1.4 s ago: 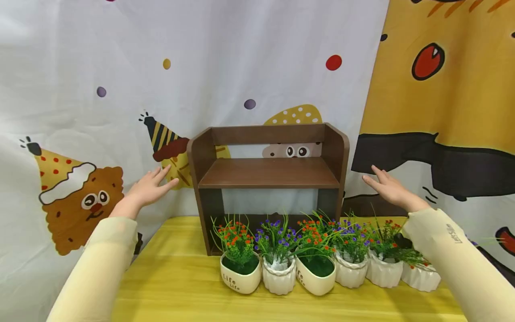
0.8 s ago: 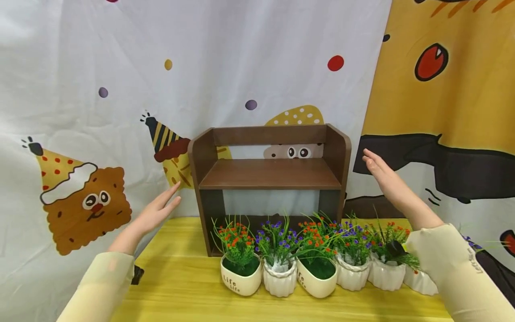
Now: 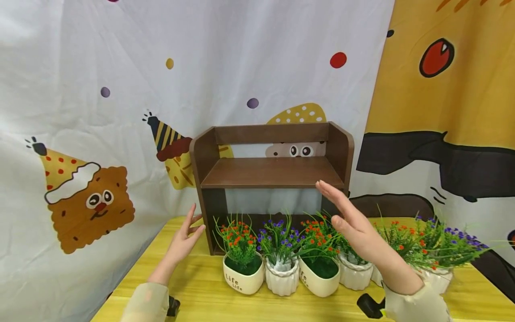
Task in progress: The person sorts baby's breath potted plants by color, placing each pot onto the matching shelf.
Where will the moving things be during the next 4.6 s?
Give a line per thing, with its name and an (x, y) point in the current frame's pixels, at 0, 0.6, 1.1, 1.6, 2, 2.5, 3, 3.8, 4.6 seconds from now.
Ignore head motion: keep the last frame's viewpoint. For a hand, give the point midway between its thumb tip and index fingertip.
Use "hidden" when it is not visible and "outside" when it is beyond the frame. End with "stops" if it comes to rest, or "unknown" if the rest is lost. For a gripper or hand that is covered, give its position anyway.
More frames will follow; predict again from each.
right hand: (326, 198) (287, 244) (277, 265) (264, 291) (259, 290) (255, 289) (250, 280) (245, 263) (239, 264)

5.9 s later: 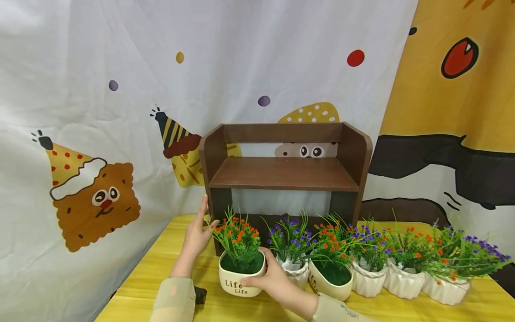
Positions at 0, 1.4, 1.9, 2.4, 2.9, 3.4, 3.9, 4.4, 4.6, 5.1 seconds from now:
orange flowers in cream oval "Life" pot: (241, 263) (246, 225) (247, 206) (250, 180) (254, 151) (255, 132) (255, 127) (253, 125) (251, 129) (242, 141)
right hand: (250, 265) (255, 231) (255, 212) (259, 187) (263, 157) (263, 139) (261, 135) (258, 133) (256, 136) (248, 147)

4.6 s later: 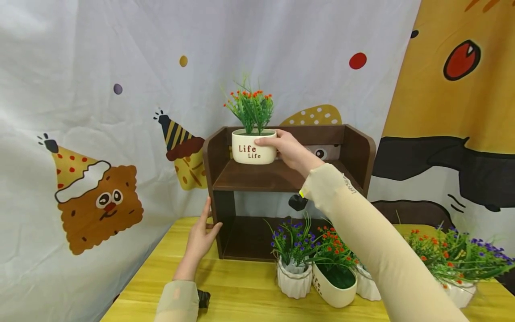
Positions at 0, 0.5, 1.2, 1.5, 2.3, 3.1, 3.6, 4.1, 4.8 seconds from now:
orange flowers in cream oval "Life" pot: (253, 131) (245, 143) (240, 153) (238, 154) stops
right hand: (259, 138) (251, 149) (243, 159) (241, 160) (256, 148) (275, 240) (291, 306) (318, 287) (306, 286)

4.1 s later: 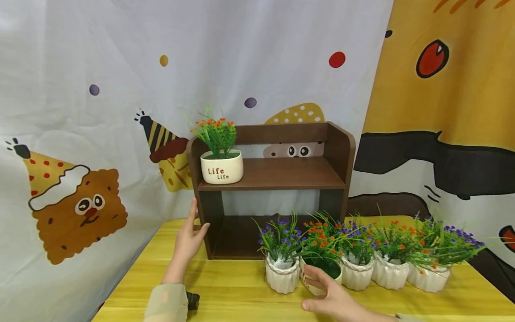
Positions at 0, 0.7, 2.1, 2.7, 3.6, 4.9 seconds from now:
purple flowers in white ribbed pot: (282, 261) (282, 261) (277, 259) (271, 262) (249, 261) (246, 241)
right hand: (304, 281) (294, 281) (277, 261) (273, 264) (250, 261) (246, 244)

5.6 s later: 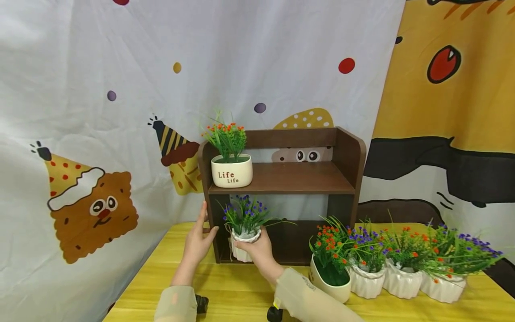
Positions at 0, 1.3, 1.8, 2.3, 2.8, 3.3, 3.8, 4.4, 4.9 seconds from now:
right hand: (244, 233) (240, 229) (239, 230) (239, 230) (241, 232) (249, 249) (276, 277) (321, 292) (352, 291)

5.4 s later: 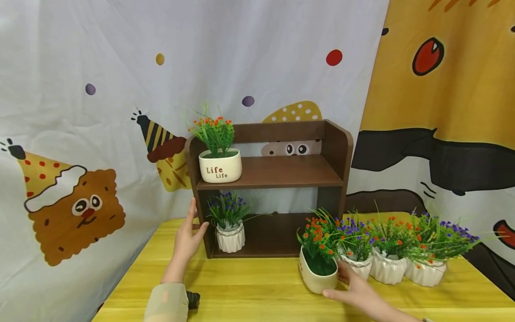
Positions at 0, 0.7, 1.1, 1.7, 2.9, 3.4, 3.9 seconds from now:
orange flowers in cream oval "Life" pot: (319, 260) (311, 260) (307, 261) (302, 262) (298, 260) (296, 254) (295, 241)
right hand: (334, 277) (316, 267) (313, 266) (308, 268) (302, 271) (303, 262) (302, 253)

